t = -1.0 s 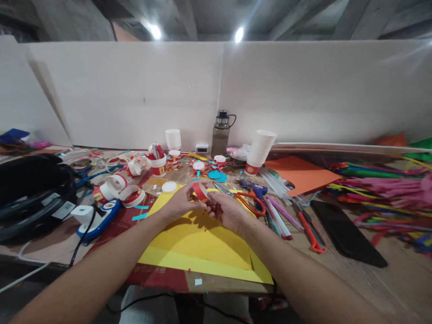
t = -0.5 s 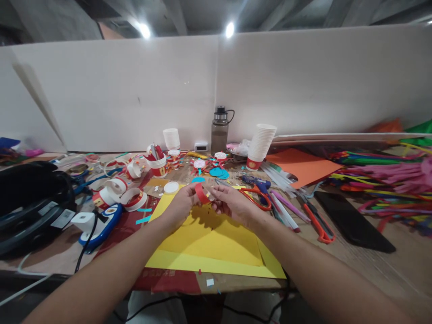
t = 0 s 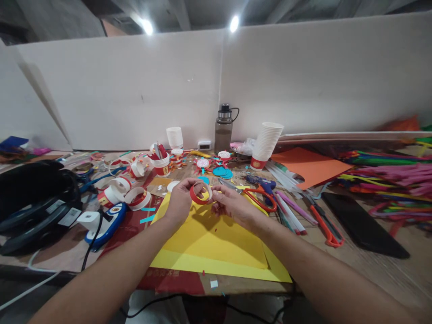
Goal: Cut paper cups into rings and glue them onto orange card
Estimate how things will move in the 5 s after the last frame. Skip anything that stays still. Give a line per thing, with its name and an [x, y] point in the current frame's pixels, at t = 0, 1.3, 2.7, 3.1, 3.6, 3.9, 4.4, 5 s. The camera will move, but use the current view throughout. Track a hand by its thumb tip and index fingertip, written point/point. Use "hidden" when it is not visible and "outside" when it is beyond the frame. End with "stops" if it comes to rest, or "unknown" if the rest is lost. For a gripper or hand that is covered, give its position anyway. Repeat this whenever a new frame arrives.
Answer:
red and white paper cup ring: [200, 193] [211, 189] [218, 189] [218, 190] [215, 188] [208, 184] [202, 179] [206, 180]
yellow-handled scissors: [242, 193] [242, 193] [242, 193] [242, 193] [242, 193] [240, 193] [239, 193] [248, 177]
left hand: [204, 184]/[203, 184] [207, 185]/[207, 185] [216, 199]/[215, 202] [214, 199]/[213, 186] [214, 197]/[211, 197] [211, 189]/[208, 191] [200, 179]/[197, 182] [203, 182]/[202, 184]
right hand: [210, 191]/[210, 193] [217, 188]/[216, 187] [225, 179]/[222, 179] [221, 185]/[224, 184] [217, 188]/[220, 186] [228, 183]/[227, 182] [244, 201]/[243, 186] [243, 184]/[239, 170]

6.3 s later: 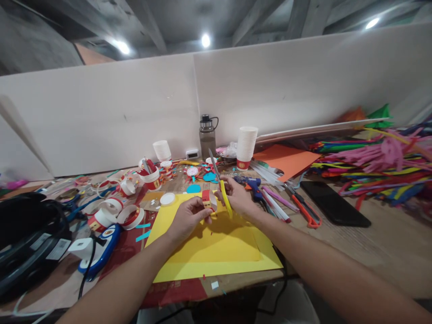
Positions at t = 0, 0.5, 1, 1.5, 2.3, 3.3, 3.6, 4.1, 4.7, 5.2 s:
red and white paper cup ring: [209, 199] [211, 200] [218, 201] [205, 206] [197, 196] [197, 185] [200, 186] [185, 177] [194, 188] [197, 197]
yellow-handled scissors: [222, 184] [223, 186] [224, 189] [219, 191] [219, 202] [225, 197] [225, 196] [227, 193] [228, 194] [223, 191]
left hand: [213, 209]/[210, 211] [212, 207]/[208, 210] [209, 201]/[207, 201] [211, 204]/[207, 207] [197, 199]/[191, 200] [191, 188]/[193, 191] [194, 190]/[193, 184] [181, 183]/[178, 178] [200, 196]/[196, 191] [205, 202]/[203, 198]
right hand: [214, 195]/[215, 180] [213, 195]/[215, 182] [213, 200]/[211, 186] [209, 199]/[207, 190] [223, 208]/[221, 199] [233, 203]/[228, 192] [232, 203]/[227, 190] [233, 199]/[228, 188] [232, 199]/[228, 188] [226, 194]/[225, 188]

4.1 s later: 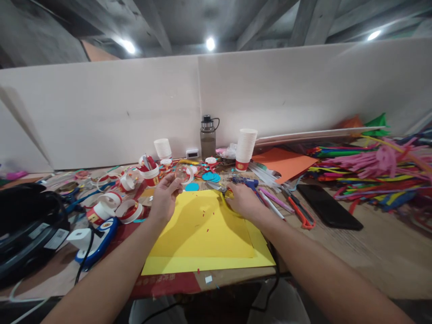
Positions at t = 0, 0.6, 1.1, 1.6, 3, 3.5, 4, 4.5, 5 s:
red and white paper cup ring: [184, 175] [193, 186] [195, 195] [204, 196] [188, 189] [189, 186] [176, 179] [151, 170] [150, 167]
yellow-handled scissors: [224, 193] [226, 193] [220, 191] hidden [226, 206] stops
orange card sheet: [285, 164] [285, 164] [285, 164] [285, 164] [285, 164] [285, 164] [302, 162] [233, 198] [196, 192]
left hand: [180, 180]/[178, 176] [198, 193]/[194, 189] [202, 200]/[201, 196] [203, 206]/[204, 205] [185, 184]/[187, 181] [192, 189]/[189, 180] [176, 176]/[176, 176] [149, 164]/[153, 163] [145, 162]/[153, 161]
right hand: [230, 199]/[226, 188] [229, 198]/[226, 188] [223, 193]/[222, 188] [208, 191]/[206, 192] [284, 162]/[286, 158] unknown

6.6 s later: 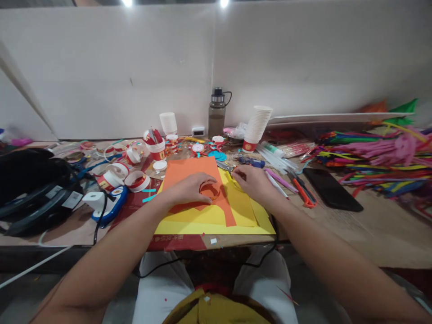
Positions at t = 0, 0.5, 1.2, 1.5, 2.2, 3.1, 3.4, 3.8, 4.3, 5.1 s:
right hand: [234, 174]/[233, 180] [226, 183]/[225, 187] [225, 182]/[225, 188] [225, 183]/[225, 188] [225, 184]/[224, 189] [225, 181]/[227, 186] [223, 185]/[223, 187] [221, 193]/[218, 189] [221, 192]/[219, 191] [235, 168]/[234, 171]

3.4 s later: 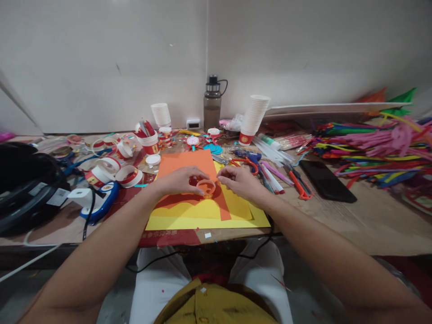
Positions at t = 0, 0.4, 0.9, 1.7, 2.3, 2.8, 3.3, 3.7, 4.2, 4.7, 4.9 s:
left hand: [205, 194]/[208, 181] [205, 194]/[209, 181] [205, 193]/[209, 179] [205, 195]/[209, 180] [205, 178]/[205, 178] [202, 171]/[201, 178] [200, 174]/[201, 178] [204, 184]/[204, 176] [204, 195]/[206, 179] [204, 192]/[206, 179] [205, 191]/[207, 180]
right hand: [218, 178]/[218, 181] [216, 187]/[213, 183] [216, 186]/[214, 184] [230, 161]/[230, 164] [218, 176]/[215, 175] [218, 174]/[215, 176] [219, 174]/[215, 173] [219, 174]/[216, 175] [219, 175]/[217, 177] [213, 183]/[212, 182] [213, 184]/[212, 183]

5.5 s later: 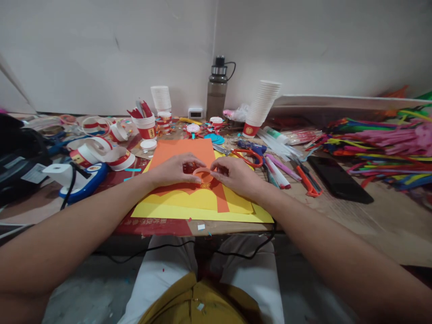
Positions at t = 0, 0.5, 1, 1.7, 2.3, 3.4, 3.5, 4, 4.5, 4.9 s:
right hand: [213, 174]/[211, 174] [212, 170]/[211, 172] [217, 164]/[214, 168] [212, 174]/[210, 173] [217, 164]/[216, 163] [213, 176]/[208, 171] [213, 176]/[208, 171] [214, 174]/[210, 167] [271, 140]/[269, 140] [270, 149]/[269, 153]

